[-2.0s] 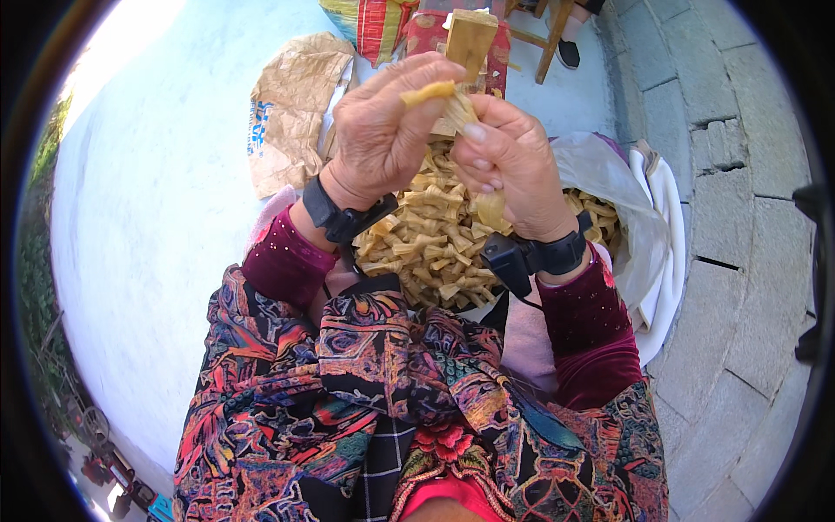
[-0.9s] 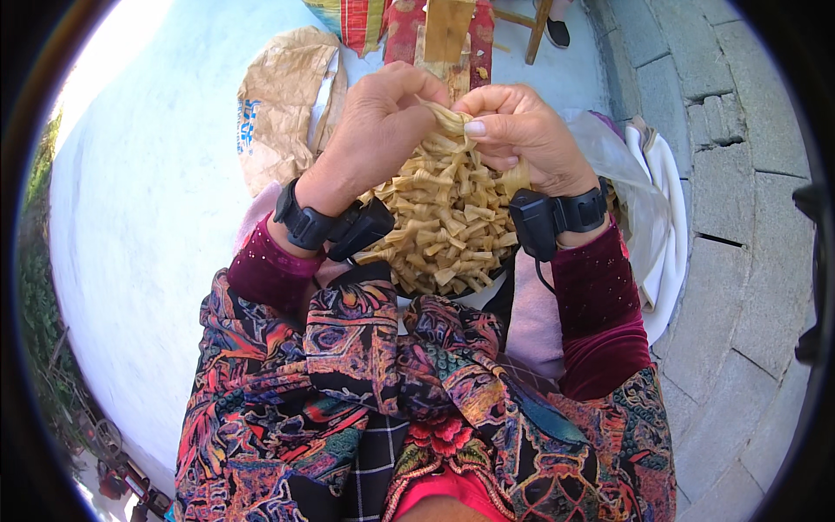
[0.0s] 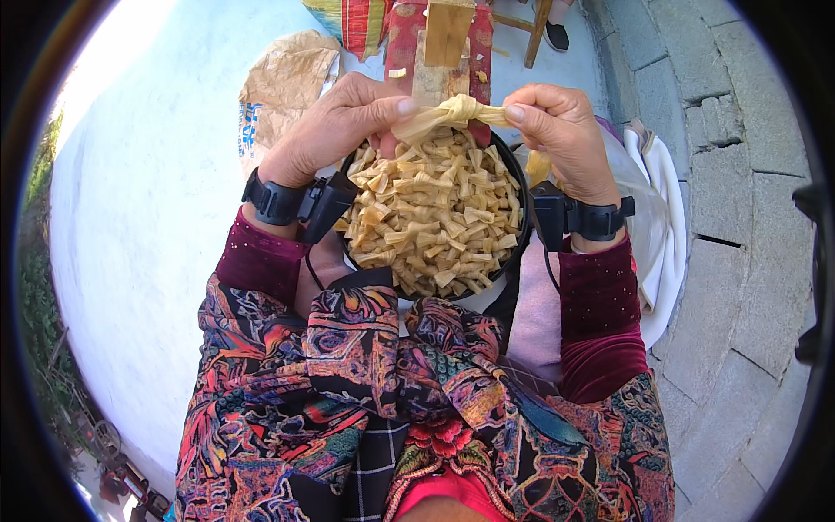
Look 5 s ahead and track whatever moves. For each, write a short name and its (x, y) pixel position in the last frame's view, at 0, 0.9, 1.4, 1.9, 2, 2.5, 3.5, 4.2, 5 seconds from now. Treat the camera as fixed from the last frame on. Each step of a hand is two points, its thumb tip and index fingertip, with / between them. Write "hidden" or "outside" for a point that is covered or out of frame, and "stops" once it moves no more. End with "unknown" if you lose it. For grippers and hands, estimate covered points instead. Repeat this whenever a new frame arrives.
long pale yellow tofu skin strip: (470, 112) (445, 57) (459, 73) (396, 104) (385, 104) (449, 84) (470, 107) (464, 113) (442, 69)
left hand: (420, 102)/(405, 138) (420, 58)/(413, 53) (420, 79)/(404, 77) (316, 21)/(345, 39) (276, 14)/(313, 33) (445, 101)/(464, 78) (424, 97)/(423, 94) (426, 95)/(411, 123) (421, 74)/(413, 73)
right hand: (510, 108)/(502, 120) (467, 55)/(469, 63) (472, 67)/(480, 79) (414, 109)/(400, 133) (414, 112)/(399, 134) (430, 104)/(435, 92) (505, 114)/(485, 97) (493, 114)/(494, 126) (462, 66)/(467, 73)

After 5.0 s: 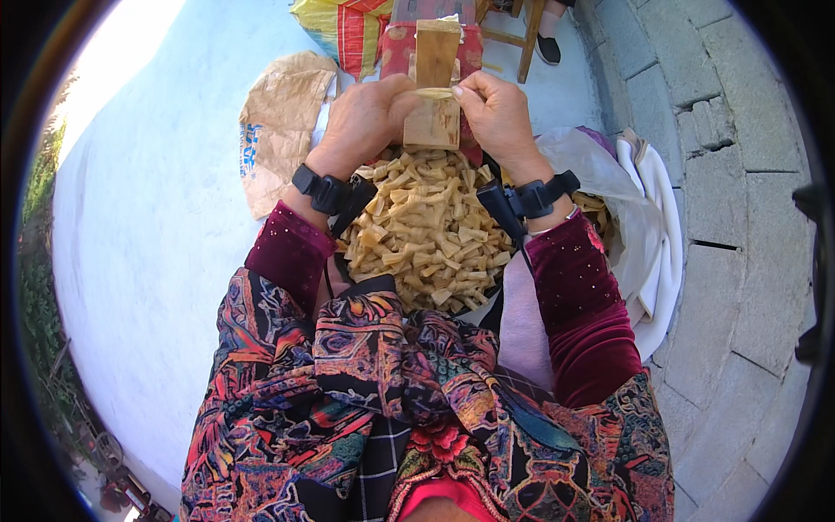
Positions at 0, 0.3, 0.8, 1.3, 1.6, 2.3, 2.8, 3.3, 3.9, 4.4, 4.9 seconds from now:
long pale yellow tofu skin strip: (436, 93) (436, 93) (427, 108) (388, 125) (439, 128) (445, 155) (450, 138) (451, 129) (461, 137) (448, 132) (451, 90)
left hand: (416, 99)/(409, 97) (417, 99)/(409, 97) (449, 108)/(453, 120) (257, 40)/(292, 62) (426, 117)/(447, 80) (422, 144)/(433, 135) (418, 127)/(418, 119) (424, 116)/(425, 150) (418, 141)/(404, 172) (427, 144)/(415, 139) (416, 111)/(403, 108)
right hand: (454, 89)/(460, 96) (450, 90)/(456, 96) (437, 100)/(427, 130) (416, 134)/(411, 158) (427, 149)/(410, 144) (445, 138)/(453, 158) (471, 134)/(452, 136) (482, 123)/(467, 132) (495, 136)/(493, 147) (467, 126)/(468, 131) (448, 86)/(459, 95)

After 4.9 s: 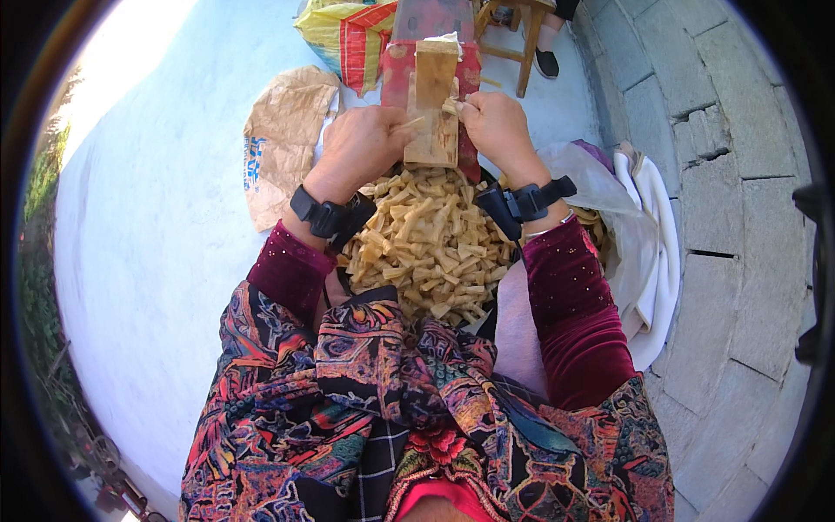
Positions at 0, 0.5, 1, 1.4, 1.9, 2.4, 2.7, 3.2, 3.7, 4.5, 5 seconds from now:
long pale yellow tofu skin strip: (451, 107) (403, 131) (431, 120) (443, 169) (445, 163) (451, 155) (462, 148) (446, 161) (453, 132) (440, 135) (451, 156)
left hand: (418, 127)/(405, 124) (288, 70)/(309, 86) (443, 128)/(462, 112) (422, 149)/(434, 143) (418, 152)/(422, 153) (445, 156)/(421, 169) (414, 134)/(396, 184) (430, 169)/(414, 165) (412, 142)/(394, 142) (420, 113)/(436, 89) (424, 147)/(428, 142)
right hand: (449, 102)/(459, 112) (425, 137)/(411, 165) (431, 140)/(432, 130) (445, 149)/(447, 169) (461, 169)/(447, 165) (467, 154)/(453, 156) (493, 146)/(491, 160) (461, 158)/(465, 166) (462, 124)/(473, 131) (454, 127)/(428, 137) (450, 141)/(440, 160)

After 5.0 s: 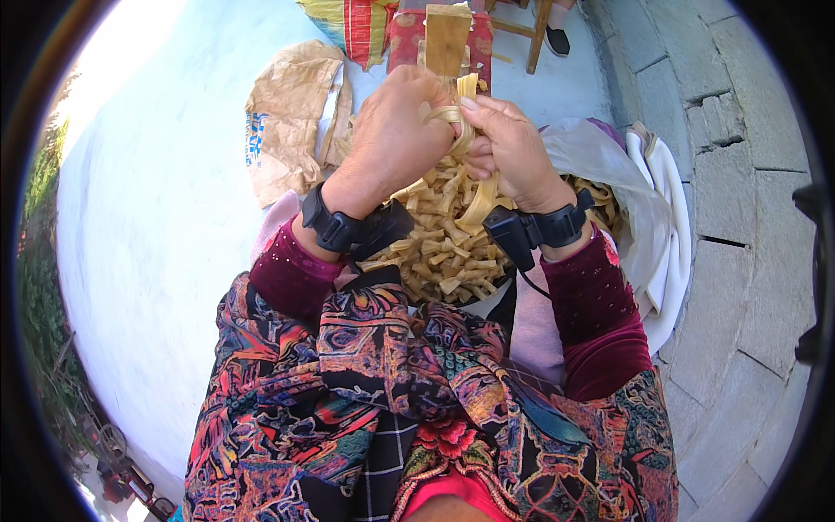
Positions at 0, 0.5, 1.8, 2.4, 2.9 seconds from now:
long pale yellow tofu skin strip: (463, 128) (454, 128) (462, 147) (465, 103) (493, 97)
short tofu skin knot: hidden hidden hidden (422, 98) (420, 75)
left hand: (434, 117)/(438, 113) (438, 118)/(441, 119) (457, 168)/(441, 157) (420, 94)/(414, 99) (409, 69)/(430, 59)
right hand: (462, 111)/(451, 131) (464, 130)/(459, 128) (477, 142)/(480, 152) (469, 92)/(482, 100) (459, 91)/(464, 88)

